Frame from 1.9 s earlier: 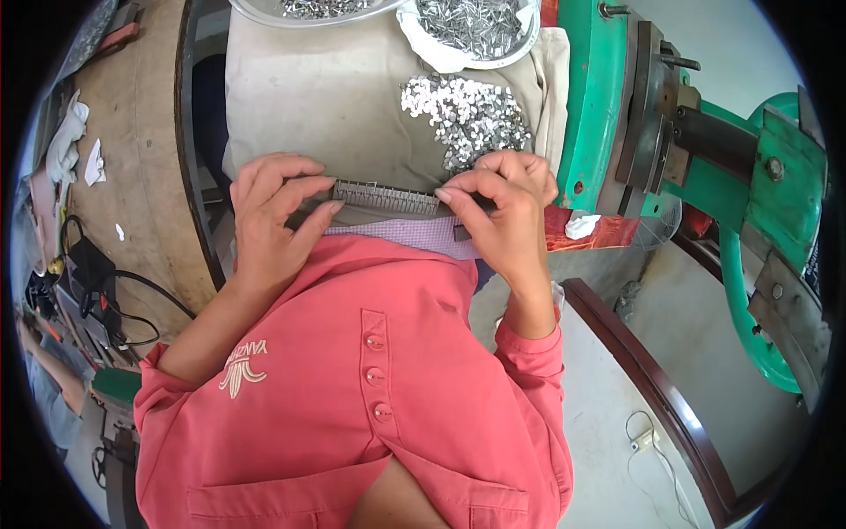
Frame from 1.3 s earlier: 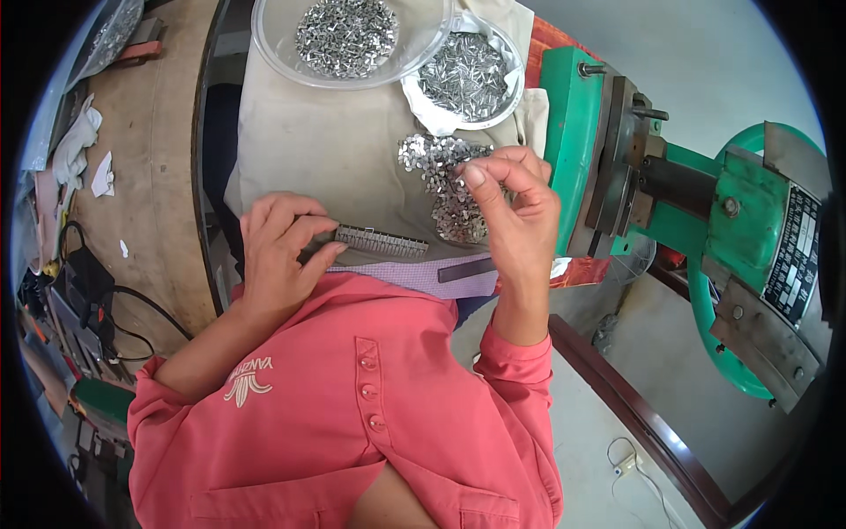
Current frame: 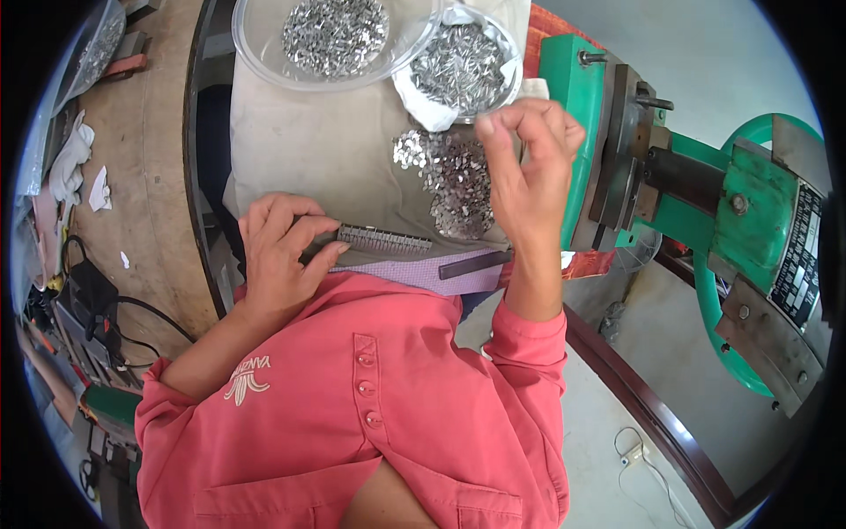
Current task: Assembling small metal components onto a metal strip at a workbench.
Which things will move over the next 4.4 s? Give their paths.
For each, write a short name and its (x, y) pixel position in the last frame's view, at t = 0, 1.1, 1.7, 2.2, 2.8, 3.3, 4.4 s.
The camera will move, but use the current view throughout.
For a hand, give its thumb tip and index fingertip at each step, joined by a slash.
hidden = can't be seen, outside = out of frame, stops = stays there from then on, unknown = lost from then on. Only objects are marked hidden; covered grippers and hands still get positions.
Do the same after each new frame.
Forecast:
flat dark metal strip: (475, 264) (475, 264) (475, 264) (475, 264) (475, 264) (475, 264) (449, 268)
left hand: (333, 248)/(328, 229) (339, 267)/(331, 250) (344, 273)/(334, 257) (343, 274)/(335, 265) (339, 252)/(336, 232) unknown
right hand: (472, 129)/(484, 130) (392, 226)/(390, 217) (380, 227)/(380, 221) (384, 226)/(386, 223) (454, 206)/(453, 199) (413, 237)/(418, 230) (461, 274)/(473, 258)

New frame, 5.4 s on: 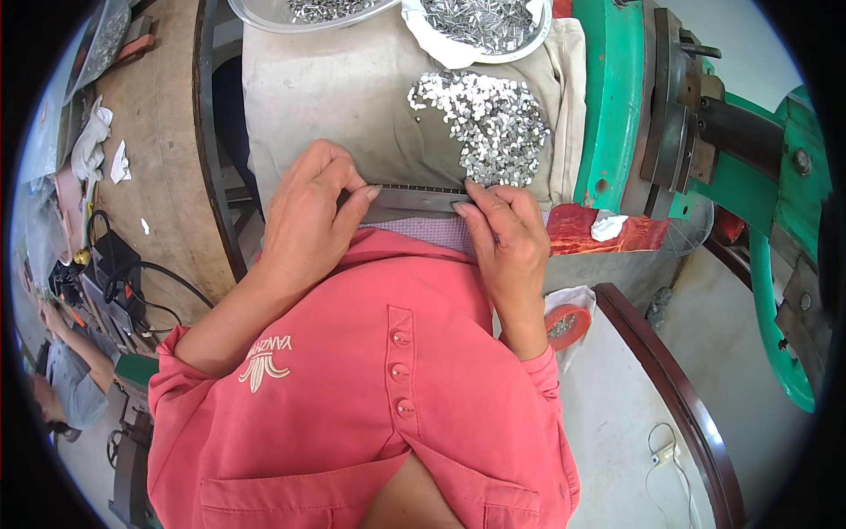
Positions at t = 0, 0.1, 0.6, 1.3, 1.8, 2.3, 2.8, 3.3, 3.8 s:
slotted metal jig bar: (415, 189) (415, 190) (421, 201) (662, 195) (654, 216) (651, 195) (651, 168) (654, 156) (655, 146)
flat dark metal strip: (418, 201) (418, 202) (421, 194) (663, 201) (651, 219) (649, 199) (648, 171) (649, 157) (651, 145)
left hand: (363, 193)/(348, 187) (365, 198)/(357, 182) (370, 200)/(379, 176) (664, 162)/(679, 161) (653, 194)/(656, 188) (619, 196)/(661, 185) unknown
right hand: (461, 210)/(470, 186) (461, 212)/(470, 191) (456, 223)/(469, 202) (646, 233)/(663, 234) (636, 235)/(655, 236) (638, 216)/(656, 214) (639, 191)/(657, 194) (643, 184)/(660, 184) (644, 178)/(661, 178)

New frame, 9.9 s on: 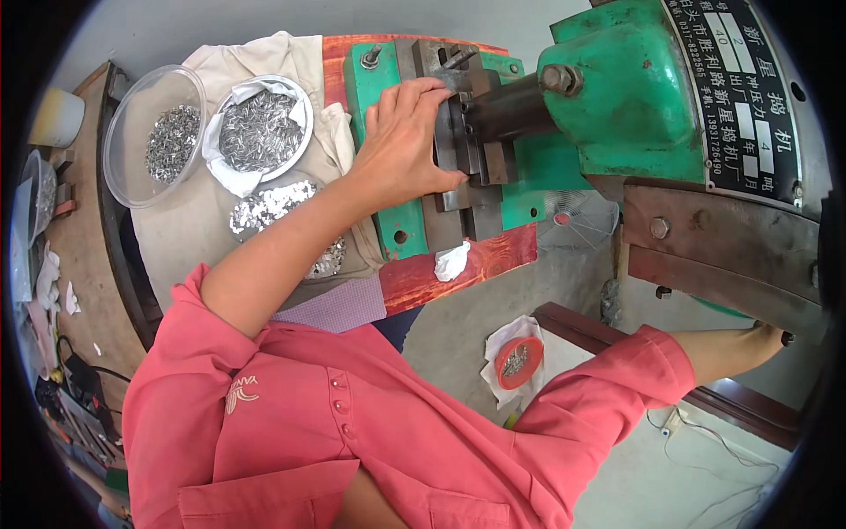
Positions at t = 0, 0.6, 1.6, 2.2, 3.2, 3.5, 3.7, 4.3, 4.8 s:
slotted metal jig bar: (453, 136) (455, 146) (460, 176) (464, 179) (177, 105) (138, 112) (245, 220) (279, 308) (279, 308)
flat dark metal strip: (459, 140) (462, 151) (466, 180) (464, 181) (144, 112) (170, 166) (283, 295) (348, 294) (330, 290)
green press handwheel: (734, 304) (712, 303) (688, 186) stops
left hand: (450, 176)/(446, 92) (447, 180)/(448, 99) (445, 220)/(449, 124) (429, 226)/(433, 170) (146, 130)/(162, 100) (138, 124)/(153, 97) (196, 244)/(224, 228) (240, 286)/(233, 269) (245, 243)/(243, 234)
right hand: (765, 299)/(770, 291) (762, 288)/(761, 281) (522, 176)/(508, 179) (475, 222)/(490, 224) (191, 108)/(209, 50) (233, 141)/(241, 114) (336, 266)/(332, 257) (378, 287)/(384, 277) (282, 239)/(277, 235)

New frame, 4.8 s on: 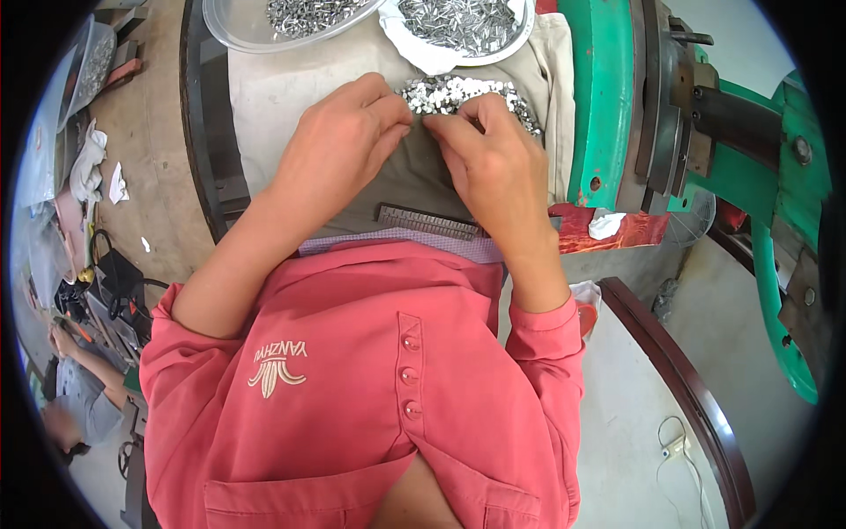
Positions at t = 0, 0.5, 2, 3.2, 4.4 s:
left hand: (395, 132)/(397, 119) (394, 131)/(391, 120) (386, 228)/(387, 215) (382, 233)/(381, 209) (384, 233)/(380, 217)
right hand: (449, 139)/(445, 133) (404, 224)/(406, 218) (423, 233)/(427, 221) (431, 202)/(437, 194) (422, 139)/(420, 131)

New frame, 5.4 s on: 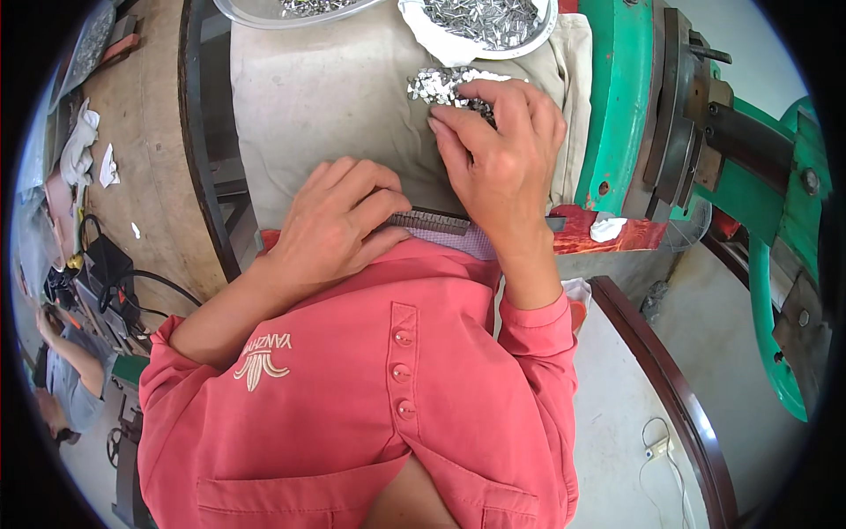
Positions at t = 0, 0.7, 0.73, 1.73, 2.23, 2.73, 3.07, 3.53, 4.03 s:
slotted metal jig bar: (428, 221) (411, 217) stops
left hand: (393, 234)/(395, 210) (387, 148)/(395, 127) (391, 134)/(400, 112) (366, 154)/(372, 140) (389, 157)/(389, 146) (389, 155)/(394, 144) (371, 157)/(371, 144) (395, 158)/(394, 146) (390, 154)/(384, 147)
right hand: (443, 128)/(446, 120) (436, 227)/(444, 222) (435, 231)/(443, 224) (448, 139)/(453, 129) (439, 128)/(444, 121) (446, 230)/(452, 222) (424, 164)/(424, 154) (462, 214)/(472, 209) (468, 178)/(476, 169)

